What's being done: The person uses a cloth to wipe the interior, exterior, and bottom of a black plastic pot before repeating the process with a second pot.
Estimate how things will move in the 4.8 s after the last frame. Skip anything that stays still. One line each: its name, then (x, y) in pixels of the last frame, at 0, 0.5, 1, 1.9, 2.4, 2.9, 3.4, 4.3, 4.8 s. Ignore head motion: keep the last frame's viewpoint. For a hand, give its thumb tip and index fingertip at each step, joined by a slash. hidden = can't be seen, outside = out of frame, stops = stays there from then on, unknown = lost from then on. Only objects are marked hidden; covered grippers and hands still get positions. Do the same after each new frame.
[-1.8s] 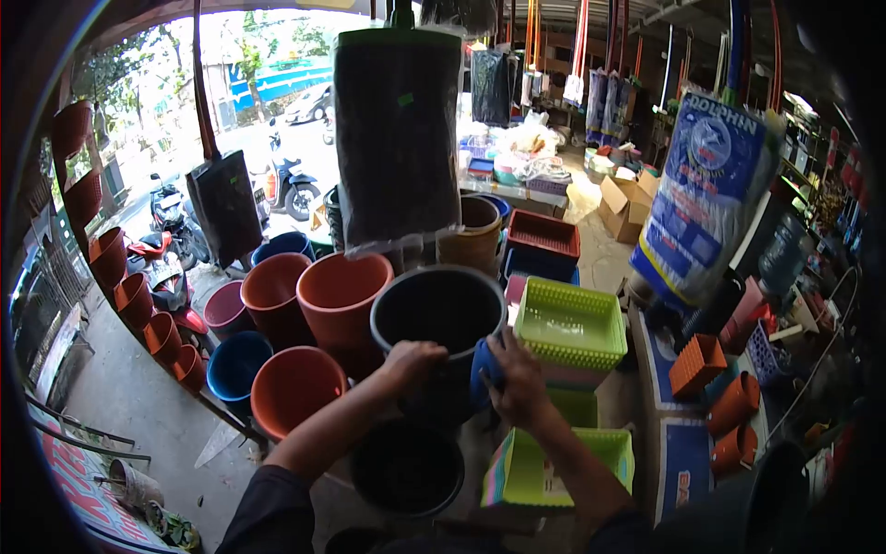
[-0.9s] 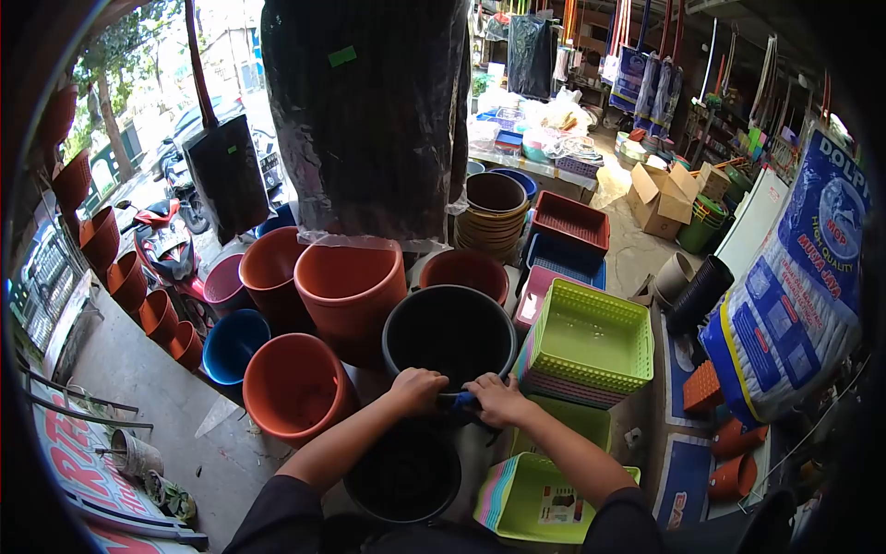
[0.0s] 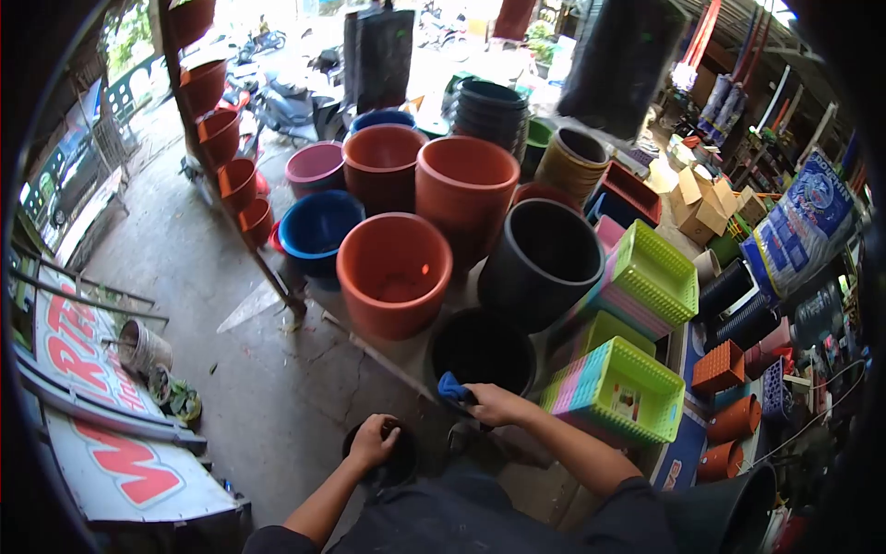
blue cloth: (451, 388) (420, 469) (416, 464) (414, 465) (407, 458) hidden hidden hidden (336, 503)
black plastic pot: (381, 452) (381, 452) (380, 452) (379, 453) (352, 443) (349, 432) (337, 429) (380, 440) (348, 437)
left hand: (399, 432)/(395, 422) (346, 480)/(340, 475) (354, 470)/(340, 463) (352, 469)/(342, 468) (326, 463)/(314, 439) (306, 478)/(299, 460) (281, 482)/(262, 450) (327, 480)/(321, 453) (303, 469)/(291, 443)
right hand: (463, 407)/(459, 396) (419, 461)/(423, 459) (415, 452)/(425, 444) (413, 451)/(423, 447) (411, 448)/(409, 449) (352, 410)/(357, 410) (345, 462)/(340, 444) (337, 482)/(338, 481) (355, 523)/(340, 498)

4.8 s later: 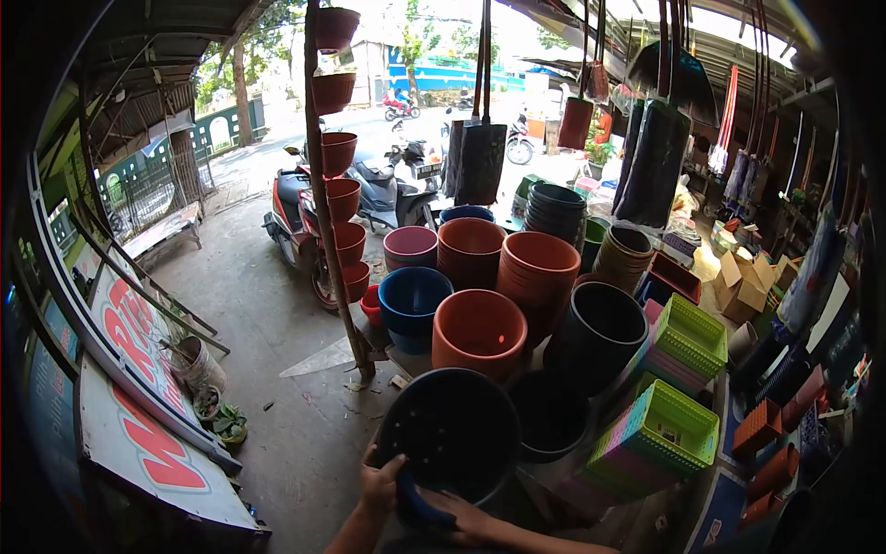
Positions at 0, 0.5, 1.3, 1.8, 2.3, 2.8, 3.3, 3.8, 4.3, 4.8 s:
blue cloth: (419, 501) (499, 412) (480, 482) (504, 449) (497, 477) (537, 404) (533, 451) (465, 445) (481, 447) (496, 448)
black plastic pot: (447, 439) (448, 468) (446, 437) (482, 479) (506, 465) (499, 465) (468, 431) (491, 449) (485, 449) (462, 446)
left hand: (404, 459)/(397, 437) (399, 493)/(396, 456) (395, 457)/(374, 430) (470, 509)/(472, 495) (466, 467)/(468, 472) (438, 468)/(445, 467) (414, 451)/(439, 442) (446, 457)/(457, 452) (435, 460)/(448, 458) (452, 459)/(453, 460)
right hand: (434, 520)/(423, 498) (487, 439)/(500, 403) (476, 500)/(463, 484) (518, 474)/(498, 457) (485, 517)/(470, 494) (539, 411)/(525, 419) (519, 457)/(514, 451) (479, 490)/(453, 459) (542, 415)/(525, 415) (478, 474)/(489, 438)

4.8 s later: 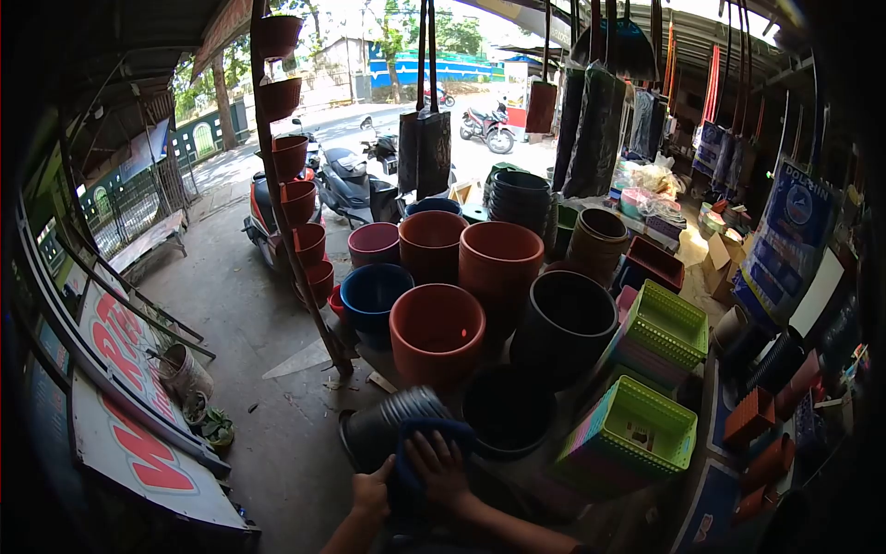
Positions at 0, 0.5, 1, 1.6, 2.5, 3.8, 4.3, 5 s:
blue cloth: (432, 450) (481, 409) (475, 458) (434, 454) (626, 305) (598, 324) (520, 390) (434, 502)
black plastic pot: (399, 446) (413, 453) (388, 449) (413, 433) (581, 287) (566, 320) stops
left hand: (390, 459)/(394, 460) (377, 473)/(376, 455) (371, 464)/(367, 453) (400, 487)/(404, 474) (581, 308)/(589, 305) (563, 344)/(556, 331) (480, 427)/(479, 413) (369, 530)/(365, 529)
right hand: (415, 476)/(422, 439) (474, 417)/(470, 412) (486, 455)/(478, 453) (423, 489)/(413, 451) (614, 322)/(611, 303) (593, 345)/(583, 324) (536, 401)/(523, 379) (433, 498)/(441, 495)

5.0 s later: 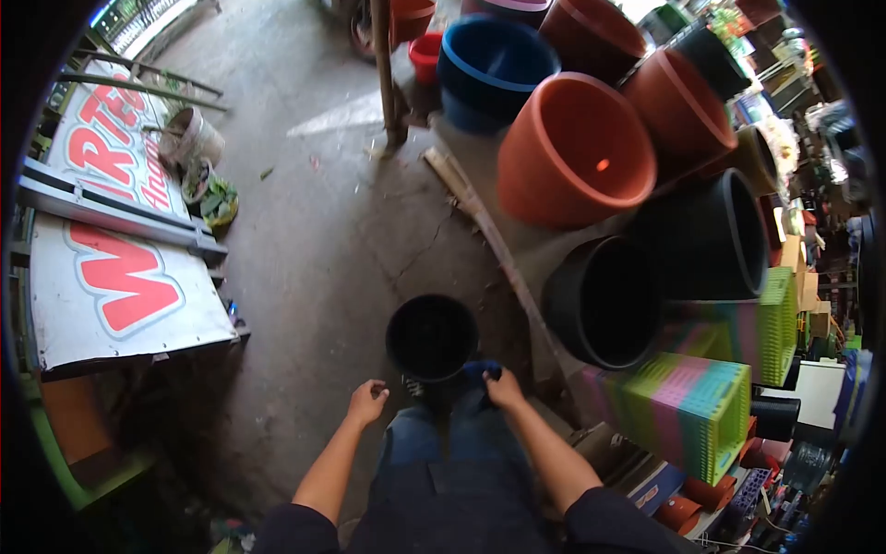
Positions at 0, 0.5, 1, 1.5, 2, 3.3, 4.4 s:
blue cloth: (480, 377) (468, 352) (465, 354) (473, 358) (501, 385) hidden (618, 343)
black plastic pot: (431, 337) (428, 333) (425, 333) (434, 337) (433, 345) (582, 353) (638, 382)
left hand: (387, 392)/(382, 386) (394, 359)/(382, 352) (389, 352)/(378, 349) (396, 352)/(386, 347) (374, 371)/(369, 334) (524, 427)/(536, 371) (572, 405)/(564, 359)
right hand: (482, 374)/(490, 368) (470, 343)/(481, 334) (468, 342)/(478, 338) (476, 345)/(489, 339) (505, 373)/(505, 367) (577, 334)/(573, 315) (648, 326)/(604, 314)

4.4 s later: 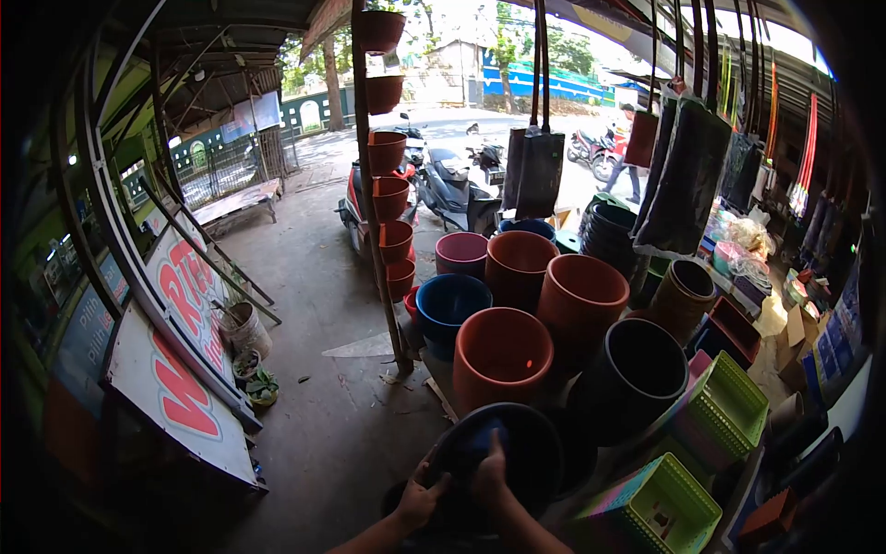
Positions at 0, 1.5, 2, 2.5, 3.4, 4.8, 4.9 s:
blue cloth: (479, 446) (471, 517) (475, 479) (455, 488) (514, 462) (458, 472) (454, 464)
black plastic pot: (491, 464) (453, 465) (440, 490) (470, 483) (437, 444) (423, 458) (435, 470)
left hand: (448, 478)/(440, 451) (396, 480)/(384, 456) (436, 514)/(438, 497) (428, 478)/(434, 487) (356, 456)/(399, 445) (415, 478)/(410, 471) (420, 482)/(410, 468)
right hand: (495, 433)/(467, 431) (479, 530)/(465, 512) (484, 503)/(470, 485) (449, 526)/(426, 496) (494, 470)/(504, 453) (436, 496)/(445, 461) (443, 495)/(436, 456)

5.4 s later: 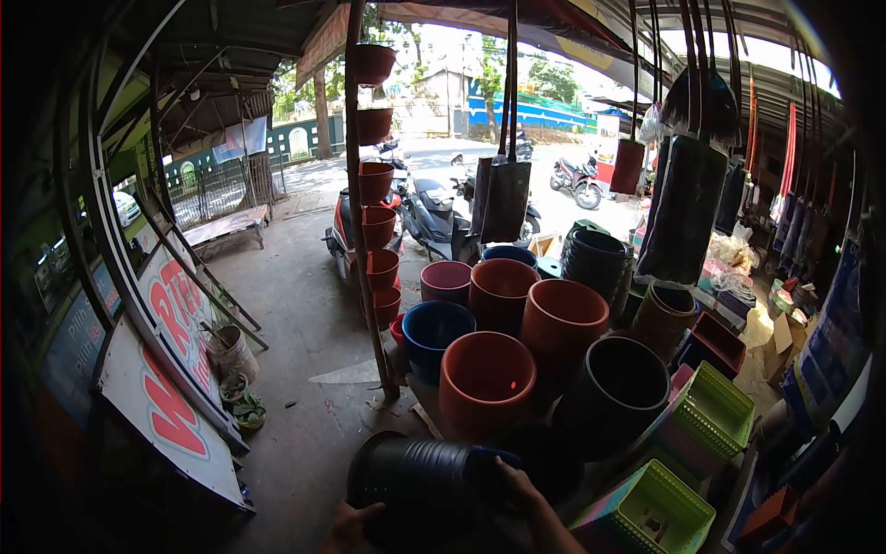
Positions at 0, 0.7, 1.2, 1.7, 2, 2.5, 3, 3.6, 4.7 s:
blue cloth: (496, 460) (503, 491) (452, 510) (467, 508) (533, 480) (689, 367) (676, 374) (662, 377) (471, 442)
black plastic pot: (419, 485) (416, 490) (397, 500) (400, 486) (448, 462) (613, 345) (624, 370) (623, 381) (618, 385)
left hand: (385, 508)/(380, 486) (398, 506)/(388, 490) (403, 549)/(408, 542) (363, 536)/(354, 512) (388, 485)/(380, 464) (581, 349)/(570, 333) (597, 360)/(581, 338) (597, 372)/(583, 350) (440, 452)/(436, 442)
right hand: (497, 457)/(481, 468) (513, 491)/(500, 493) (436, 506)/(457, 493) (450, 509)/(470, 494) (516, 480)/(531, 467) (679, 364)/(684, 360) (669, 376)/(682, 370) (651, 386)/(667, 368) (477, 451)/(466, 440)

